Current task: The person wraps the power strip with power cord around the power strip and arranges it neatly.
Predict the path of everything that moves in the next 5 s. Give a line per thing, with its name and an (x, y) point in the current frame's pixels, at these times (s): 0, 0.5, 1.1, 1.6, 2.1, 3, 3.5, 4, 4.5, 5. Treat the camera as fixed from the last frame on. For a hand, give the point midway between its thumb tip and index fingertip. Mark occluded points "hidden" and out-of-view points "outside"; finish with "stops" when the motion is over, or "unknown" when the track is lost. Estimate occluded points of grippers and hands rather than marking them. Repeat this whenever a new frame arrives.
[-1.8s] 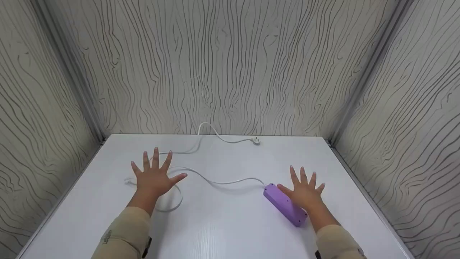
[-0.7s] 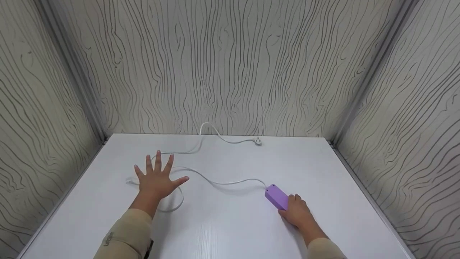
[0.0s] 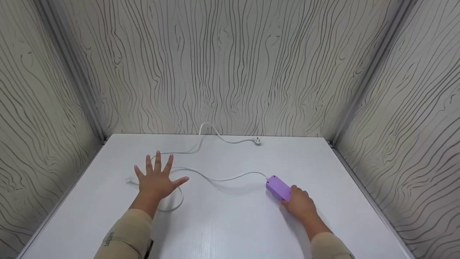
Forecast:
purple power strip with white cord: (285, 194) (283, 184) (271, 179) (264, 176) (260, 173) (250, 176) (247, 188) (248, 204) (247, 216) (242, 201)
left hand: (185, 173) (190, 175) (212, 179) (226, 177) (231, 183) (239, 195) (242, 197) (235, 205) (227, 191) (224, 177)
right hand: (292, 202) (290, 192) (279, 187) (272, 183) (268, 181) (257, 185) (251, 196) (252, 212) (252, 223) (248, 209)

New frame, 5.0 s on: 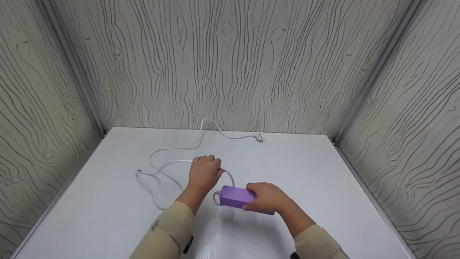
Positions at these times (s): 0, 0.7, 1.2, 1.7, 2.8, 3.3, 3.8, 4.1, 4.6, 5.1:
purple power strip with white cord: (244, 199) (249, 180) (264, 168) (274, 160) (284, 149) (274, 146) (261, 160) (254, 173) (244, 189) (240, 200)
left hand: (226, 175) (233, 176) (232, 180) (231, 186) (221, 201) (218, 195) (214, 191) (214, 187) (213, 175) (216, 166)
right hand: (250, 207) (256, 188) (270, 176) (281, 167) (289, 156) (279, 154) (265, 169) (259, 181) (250, 197) (248, 208)

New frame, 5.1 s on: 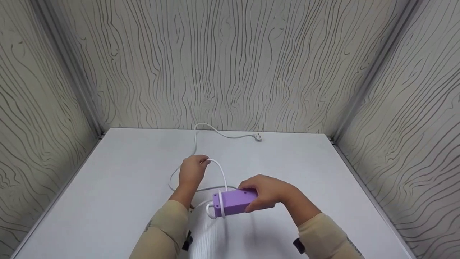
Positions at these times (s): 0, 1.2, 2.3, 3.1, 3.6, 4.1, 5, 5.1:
purple power strip with white cord: (239, 201) (249, 178) (259, 162) (265, 160) (261, 160) (254, 169) (246, 189) (244, 191)
left hand: (215, 166) (229, 165) (241, 183) (245, 194) (242, 196) (236, 199) (228, 188) (228, 186)
right hand: (247, 209) (256, 187) (267, 172) (272, 169) (268, 168) (260, 178) (251, 197) (250, 199)

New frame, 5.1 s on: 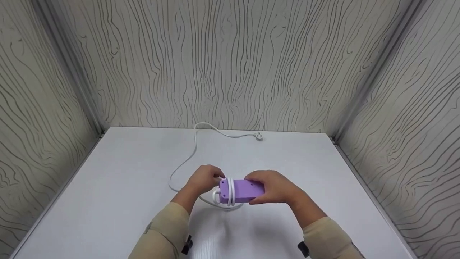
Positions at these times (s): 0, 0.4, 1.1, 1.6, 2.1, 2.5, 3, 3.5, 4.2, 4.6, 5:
purple power strip with white cord: (245, 191) (243, 193) (245, 188) (248, 181) (251, 171) (257, 163) (265, 155) (276, 147) (288, 140) (282, 143) (271, 152)
left hand: (229, 186) (231, 180) (235, 178) (244, 175) (242, 177) (243, 181) (242, 187) (238, 191) (230, 206) (228, 207) (227, 206)
right hand: (251, 199) (250, 200) (253, 197) (255, 190) (259, 180) (266, 174) (273, 165) (284, 157) (295, 149) (287, 150) (276, 159)

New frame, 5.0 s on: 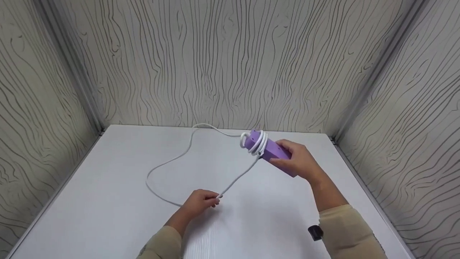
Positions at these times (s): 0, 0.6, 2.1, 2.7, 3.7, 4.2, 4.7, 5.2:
purple power strip with white cord: (272, 151) (260, 179) (253, 200) (255, 176) (262, 159) (261, 157) (260, 161) (263, 164)
left hand: (226, 205) (221, 195) (227, 173) (238, 179) (241, 191) (240, 194) (234, 200) (229, 202)
right hand: (277, 158) (263, 186) (259, 208) (261, 186) (269, 169) (266, 166) (264, 168) (266, 171)

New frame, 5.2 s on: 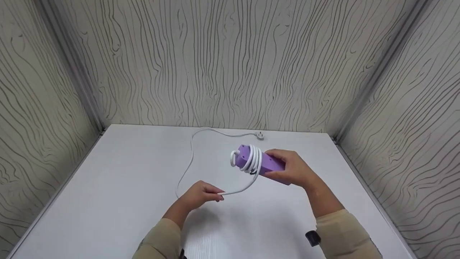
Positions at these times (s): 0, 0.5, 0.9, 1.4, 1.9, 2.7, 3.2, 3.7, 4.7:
purple power strip with white cord: (264, 164) (275, 158) (272, 164) (261, 184) (249, 204) (247, 200) (250, 189) (256, 181) (259, 165)
left hand: (230, 203) (221, 199) (226, 202) (223, 190) (222, 179) (228, 170) (239, 180) (244, 197) (248, 202)
right hand: (267, 171) (278, 165) (276, 172) (265, 193) (252, 212) (253, 208) (258, 199) (265, 190) (266, 175)

